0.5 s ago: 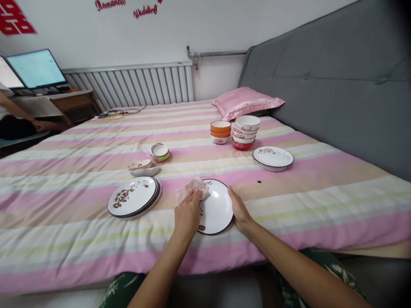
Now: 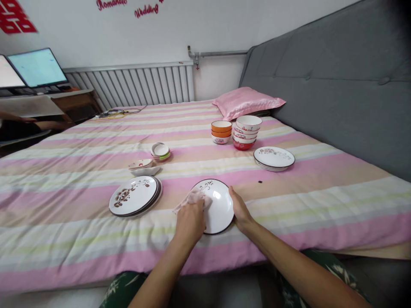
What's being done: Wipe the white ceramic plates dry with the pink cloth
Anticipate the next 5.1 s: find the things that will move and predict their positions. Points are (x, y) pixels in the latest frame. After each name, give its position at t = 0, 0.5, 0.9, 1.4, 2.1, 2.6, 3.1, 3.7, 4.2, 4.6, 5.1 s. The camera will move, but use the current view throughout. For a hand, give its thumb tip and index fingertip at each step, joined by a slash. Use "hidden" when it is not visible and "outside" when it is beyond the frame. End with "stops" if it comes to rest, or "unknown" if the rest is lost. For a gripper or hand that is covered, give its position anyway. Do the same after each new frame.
pink cloth: (193, 202) (212, 229) (222, 238) (197, 200) (201, 188) (204, 189) (214, 192) (219, 198) (220, 210) (212, 223) (191, 229)
left hand: (198, 210)/(203, 208) (214, 217)/(214, 213) (229, 225)/(230, 218) (191, 195)/(191, 190) (209, 200)/(206, 183) (209, 199)/(211, 182) (217, 204)/(223, 187) (224, 215)/(232, 199) (223, 226)/(234, 221) (211, 234)/(222, 234) (188, 221)/(192, 227)

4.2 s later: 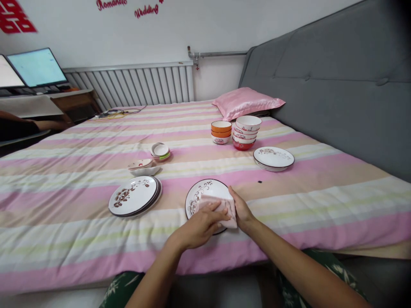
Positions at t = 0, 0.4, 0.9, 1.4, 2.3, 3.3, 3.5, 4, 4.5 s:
white floral plate with dark rim: (210, 206) (210, 206) (210, 206) (232, 177) (211, 215) (207, 215) stops
pink cloth: (220, 210) (212, 223) (191, 228) (165, 190) (206, 189) (219, 201) (214, 197) (195, 192) (192, 203)
left hand: (223, 226)/(234, 221) (211, 234)/(222, 234) (188, 221)/(192, 227) (161, 185)/(163, 181) (204, 200)/(209, 189) (223, 210)/(230, 208) (215, 203)/(223, 199) (194, 200)/(202, 192) (191, 216)/(193, 209)
right hand: (227, 187)/(211, 195) (224, 190)/(217, 191) (220, 194)/(217, 194) (241, 180)/(240, 172) (226, 196)/(221, 195) (236, 185)/(233, 188) (236, 185)/(233, 188) (220, 197)/(221, 196) (218, 201)/(219, 198)

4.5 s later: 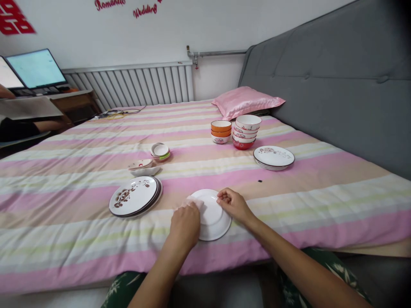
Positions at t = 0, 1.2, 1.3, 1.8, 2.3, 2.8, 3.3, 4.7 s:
white floral plate with dark rim: (208, 215) (207, 215) (207, 215) (207, 215) (207, 215) (209, 214) (204, 194) hidden
pink cloth: (192, 203) (219, 213) (215, 209) (232, 187) (229, 201) (226, 199) (248, 179) (206, 207)
left hand: (191, 216)/(194, 209) (218, 205)/(222, 207) (213, 200)/(216, 199) (188, 193)/(184, 199) (197, 201)/(190, 205) (204, 201)/(199, 197) (199, 194)/(188, 195) (219, 208)/(216, 201)
right hand: (219, 200)/(219, 197) (239, 178)/(216, 192) (236, 183)/(214, 194) (233, 183)/(232, 179) (225, 193)/(223, 191) (225, 191)/(222, 189) (249, 174)/(249, 172) (206, 215)/(195, 202)

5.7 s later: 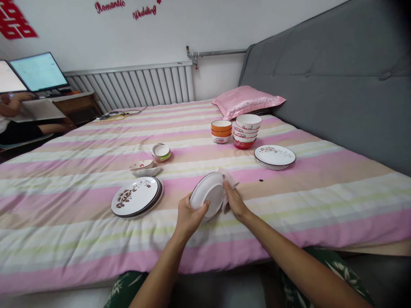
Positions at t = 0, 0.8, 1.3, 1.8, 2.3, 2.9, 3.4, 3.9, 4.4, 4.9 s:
white floral plate with dark rim: (208, 196) (200, 197) (198, 198) (203, 197) (202, 198) (201, 198) (202, 198) (204, 194) (207, 186) (211, 197)
pink cloth: (228, 182) (222, 188) (224, 196) (224, 186) (225, 190) (225, 202) (218, 220) (208, 218) (218, 199) (243, 175)
left hand: (209, 201)/(205, 193) (200, 194)/(192, 184) (198, 193)/(189, 187) (199, 191)/(197, 187) (193, 189)/(196, 186) (192, 188)/(195, 184) (191, 188)/(196, 186) (189, 189)/(200, 188) (197, 195)/(211, 190) (201, 195)/(209, 196)
right hand: (226, 182)/(218, 184) (225, 199)/(221, 180) (228, 194)/(224, 192) (228, 193)/(225, 177) (228, 196)/(225, 187) (226, 201)/(224, 199) (219, 214)/(216, 213) (211, 216)/(209, 203) (223, 199)/(221, 190) (244, 176)/(248, 172)

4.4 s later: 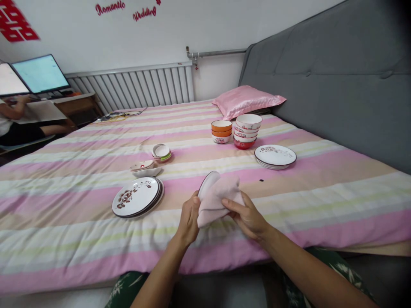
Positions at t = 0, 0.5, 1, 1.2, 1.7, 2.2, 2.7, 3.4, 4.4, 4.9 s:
white floral plate with dark rim: (207, 187) (211, 197) (207, 198) (207, 198) (206, 197) (204, 198) (205, 198) (205, 199) (209, 196) (213, 201)
pink cloth: (218, 199) (243, 175) (228, 191) (225, 193) (214, 204) (217, 216) (237, 181) (219, 193) (242, 185) (229, 188)
left hand: (197, 195)/(211, 191) (201, 195)/(209, 196) (194, 191)/(202, 198) (195, 192)/(203, 196) (195, 192)/(202, 195) (192, 191)/(198, 197) (193, 191)/(201, 190) (194, 191)/(202, 190) (214, 205)/(207, 192) (219, 211)/(219, 198)
right hand: (223, 199)/(220, 191) (244, 176)/(248, 172) (229, 190)/(227, 189) (224, 198)/(222, 185) (217, 217)/(209, 204) (222, 221)/(213, 215) (242, 187)/(242, 175) (223, 202)/(217, 187) (252, 182)/(252, 182) (229, 202)/(227, 191)

